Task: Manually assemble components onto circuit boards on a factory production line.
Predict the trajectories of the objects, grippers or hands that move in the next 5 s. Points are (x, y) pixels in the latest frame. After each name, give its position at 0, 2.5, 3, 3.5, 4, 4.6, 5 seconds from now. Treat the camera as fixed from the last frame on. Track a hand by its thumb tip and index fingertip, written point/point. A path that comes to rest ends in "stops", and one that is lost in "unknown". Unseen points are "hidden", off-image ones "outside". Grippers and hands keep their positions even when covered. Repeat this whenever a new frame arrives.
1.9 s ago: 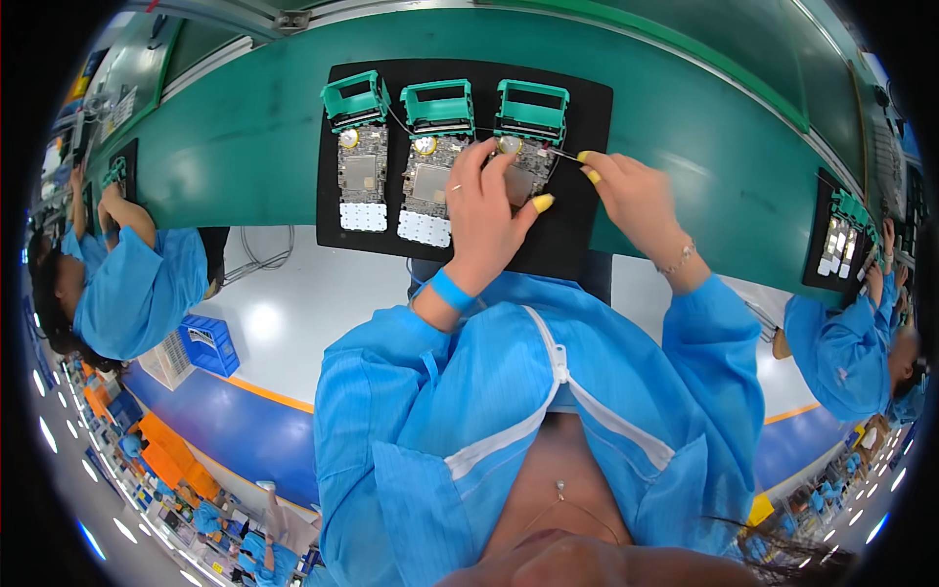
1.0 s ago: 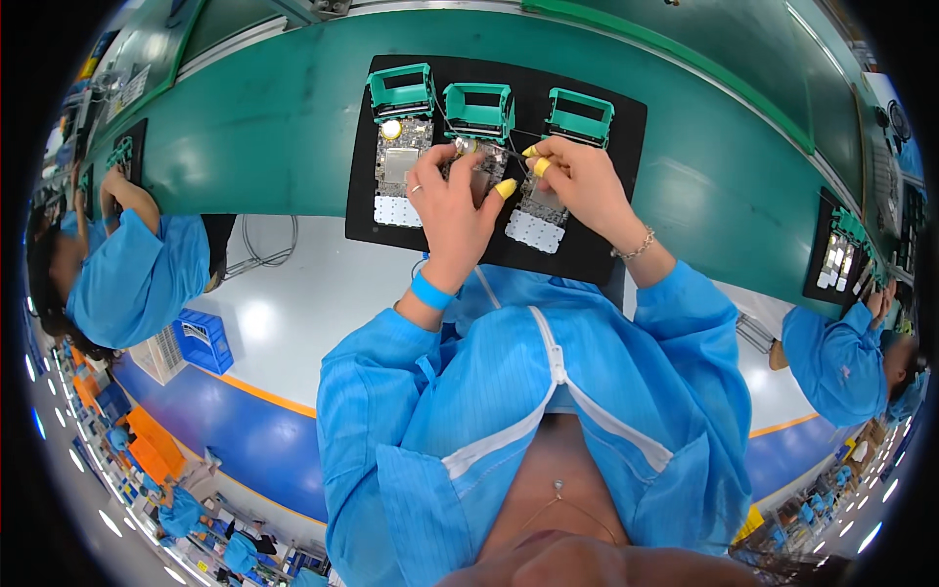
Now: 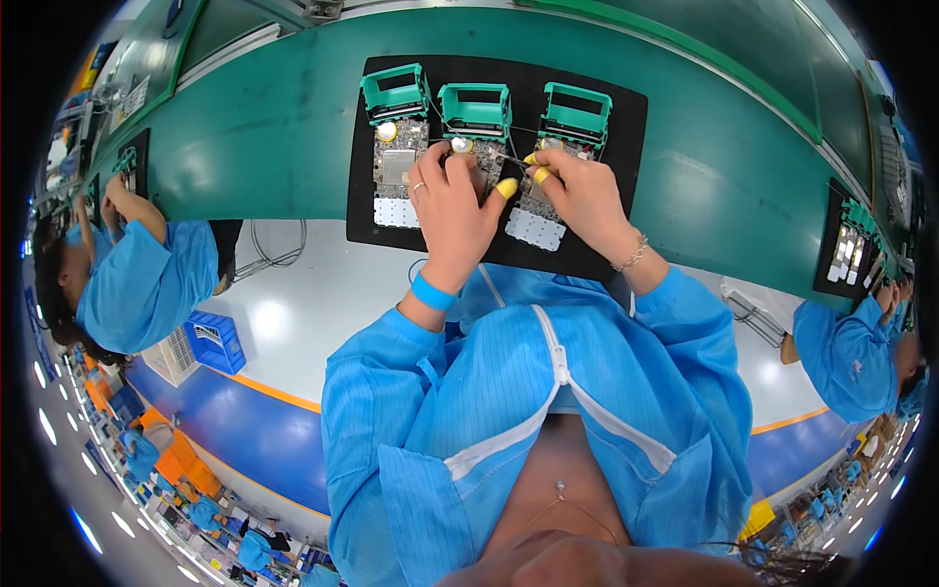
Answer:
metal tweezers: (519, 163) (450, 139) (455, 139) (464, 148) (617, 119) (573, 189) (387, 162)
black foam tray: (497, 164) (497, 164) (497, 164) (497, 164) (497, 164) (491, 159) (471, 169)
circuit board with green housing: (398, 148) (401, 155) (406, 154) (414, 158) (412, 152) (420, 141) (420, 141)
circuit board with green housing: (558, 167) (558, 167) (558, 167) (558, 167) (559, 167) (552, 166) (580, 162)
left hand: (494, 186)/(472, 163) (428, 150)/(415, 140) (435, 176)/(397, 141) (439, 178)/(402, 143) (437, 171)/(402, 123) (374, 164)/(355, 138) (361, 151)/(377, 117)
right hand: (537, 175)/(536, 162) (464, 147)/(467, 137) (472, 147)/(471, 136) (483, 160)/(477, 148) (589, 133)/(604, 119) (569, 197)/(566, 180) (379, 187)/(399, 156)

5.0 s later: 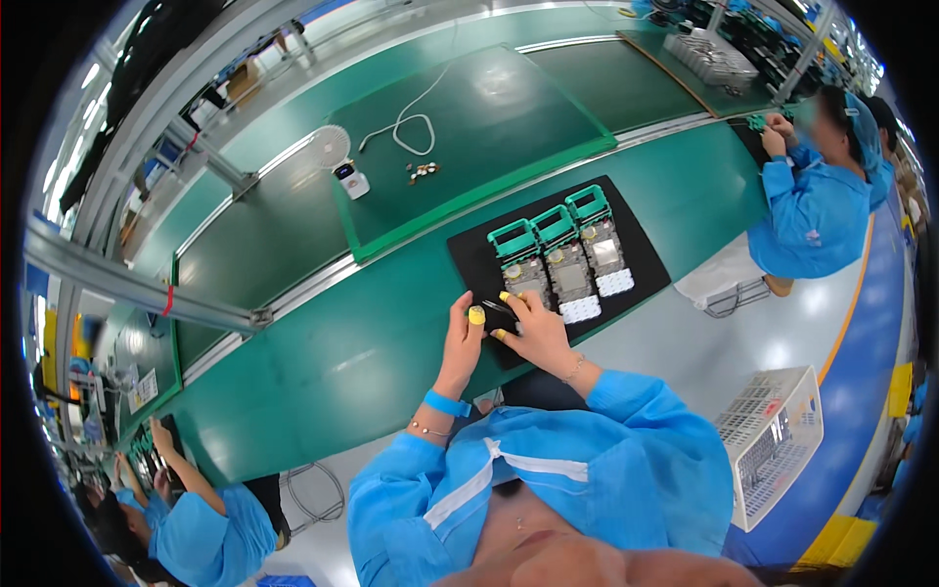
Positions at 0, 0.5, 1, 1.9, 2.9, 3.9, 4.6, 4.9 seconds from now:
metal tweezers: (500, 310) (496, 294) (491, 280) (354, 355) (284, 396) (279, 415) (273, 404) (280, 409)
black foam tray: (559, 270) (550, 267) (566, 256) (591, 230) stops
black foam tray: (159, 448) (159, 448) (159, 448) (159, 448) (164, 448) (245, 436) stops
circuit board with green housing: hidden hidden hidden (151, 458) (151, 458) (151, 458) (268, 418) (264, 421)
left hand: (479, 313)/(469, 292) (444, 353)/(469, 297) (215, 494)/(303, 523) (181, 552)/(157, 498) (191, 455)/(182, 445) (289, 442)/(276, 431) (282, 425)/(262, 409) (272, 422)/(266, 415)
right hand: (503, 332)/(507, 299) (473, 328)/(475, 302) (492, 294)/(489, 278) (354, 352)/(352, 349) (282, 400)/(281, 396) (284, 420)/(285, 413) (278, 407)/(278, 402) (284, 412)/(287, 407)

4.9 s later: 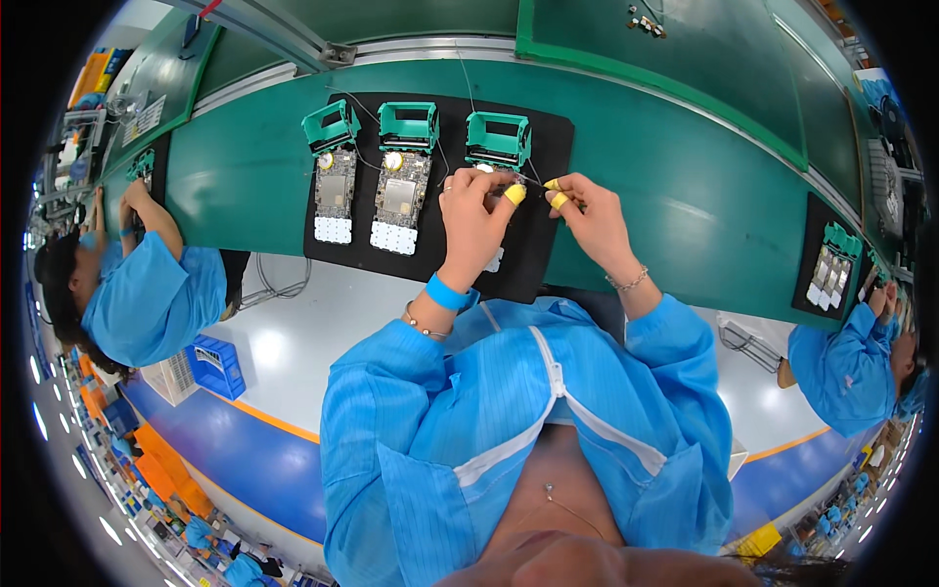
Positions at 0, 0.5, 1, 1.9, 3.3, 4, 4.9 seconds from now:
metal tweezers: (541, 185) (538, 196) (544, 187) (540, 190) (454, 170) (462, 173) (494, 187)
left hand: (513, 195)/(509, 180) (510, 193)/(506, 188) (511, 218)/(482, 183) (504, 220)/(481, 183) (429, 181)/(424, 171) (439, 206)/(409, 180) (356, 188)/(333, 174)
right hand: (551, 195)/(552, 189) (549, 207)/(553, 198) (553, 197)/(556, 189) (553, 203)/(556, 195) (471, 180)/(473, 172) (478, 182)/(478, 176) (500, 201)/(501, 184)

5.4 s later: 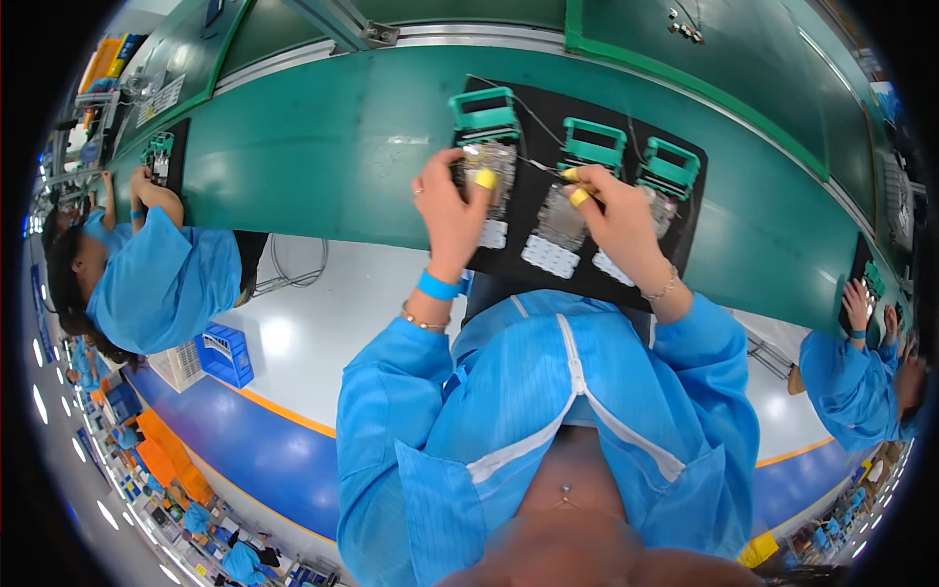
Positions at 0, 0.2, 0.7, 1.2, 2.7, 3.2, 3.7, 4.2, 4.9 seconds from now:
metal tweezers: (555, 172) (530, 161) (522, 152) (527, 161) (540, 166) (690, 207) (680, 199) (681, 227) hidden
black foam tray: (578, 194) (573, 189) (573, 189) (573, 189) (573, 189) (573, 189) (580, 188) (569, 188) (582, 160)
circuit board with green housing: (487, 166) (485, 164) (490, 162) (486, 163) (499, 168) (518, 174) (527, 176) (527, 176) hidden
circuit board with green housing: (650, 211) (650, 211) (650, 211) (650, 211) (650, 211) (644, 212) (629, 207) (645, 201) hidden
left hand: (482, 178)/(458, 155) (500, 183)/(485, 151) (506, 181)/(488, 142) (496, 162)/(493, 155) (508, 195)/(482, 158) (525, 196)/(498, 134) (499, 183)/(465, 135) (495, 209)/(471, 169) (334, 181)/(314, 158)
right hand: (574, 194)/(577, 180) (541, 173)/(549, 168) (527, 158)/(534, 155) (538, 169)/(539, 162) (551, 189)/(558, 180) (669, 200)/(682, 186) (664, 197)/(672, 180) (667, 217)/(669, 211) (527, 189)/(548, 159)

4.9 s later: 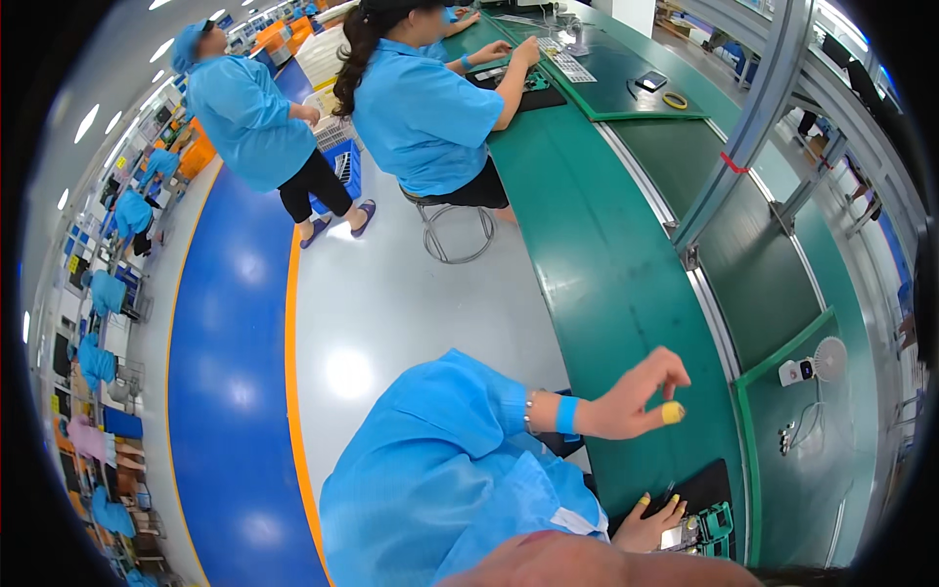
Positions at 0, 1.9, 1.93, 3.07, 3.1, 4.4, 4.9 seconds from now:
black foam tray: (690, 521) (689, 578) (696, 573) hidden hidden (714, 489) (714, 489)
black foam tray: (521, 88) (521, 88) (521, 88) (521, 88) (521, 88) (574, 197) (565, 213)
circuit board with green housing: hidden hidden hidden (544, 114) (544, 114) (597, 214) (589, 224)
left hand: (675, 420)/(682, 386) (528, 236)/(553, 201) (508, 234)/(534, 200) (587, 289)/(601, 261) (587, 289)/(601, 262) (609, 210)/(613, 179) (547, 150)/(542, 144)
right hand: (653, 496)/(680, 498) (679, 558)/(681, 566) (687, 544)/(692, 550) (659, 329)/(663, 324) (660, 329)/(662, 324) (662, 329)/(658, 324) (659, 325)/(653, 320)

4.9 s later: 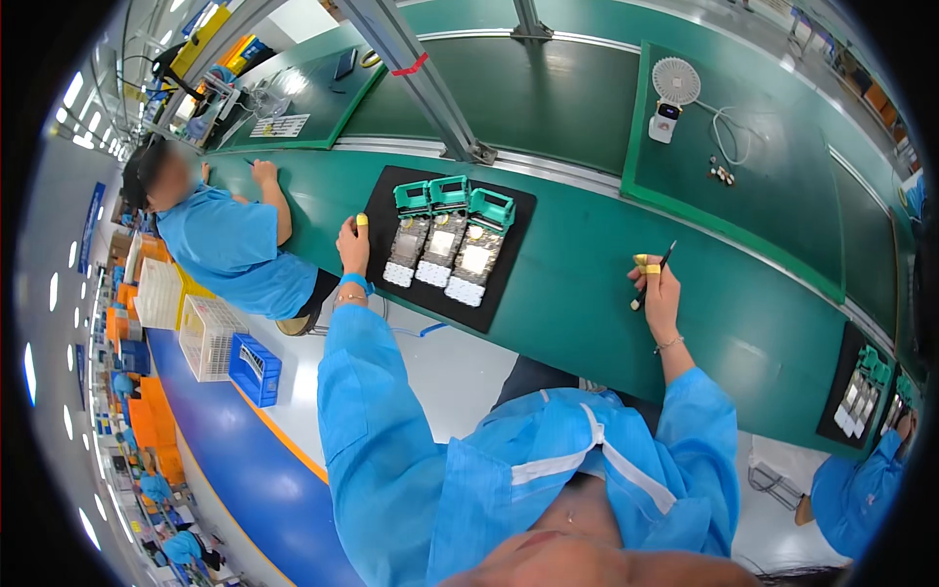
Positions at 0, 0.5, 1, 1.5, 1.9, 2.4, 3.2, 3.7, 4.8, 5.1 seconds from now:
metal tweezers: (654, 274) (552, 190) (505, 187) (559, 259) (579, 270) (562, 296) (573, 269) (568, 276) (584, 278) (567, 276)
black foam tray: (445, 247) (484, 264) stops
circuit board with green housing: (408, 235) (408, 235) (437, 232) (450, 235) stops
circuit board with green housing: (443, 232) (443, 232) (481, 242) (488, 247) stops
circuit board with green housing: (480, 248) (535, 274) (529, 270) (529, 270) (539, 260) stops
left hand: (365, 218)/(356, 216) (400, 231)/(387, 214) (439, 188)/(442, 166) (487, 271)/(489, 248) (548, 293)/(542, 246) (545, 300)/(542, 244) (545, 293)/(542, 244) (542, 268)/(541, 257) (549, 296)/(534, 241) (508, 271)/(496, 238)
right hand: (651, 261)/(638, 261) (533, 198)/(541, 183) (502, 194)/(501, 185) (556, 259)/(559, 243) (580, 280)/(588, 276) (570, 297)/(568, 291) (570, 273)/(575, 267) (568, 284)/(574, 278) (587, 288)/(589, 280) (569, 277)/(573, 266)

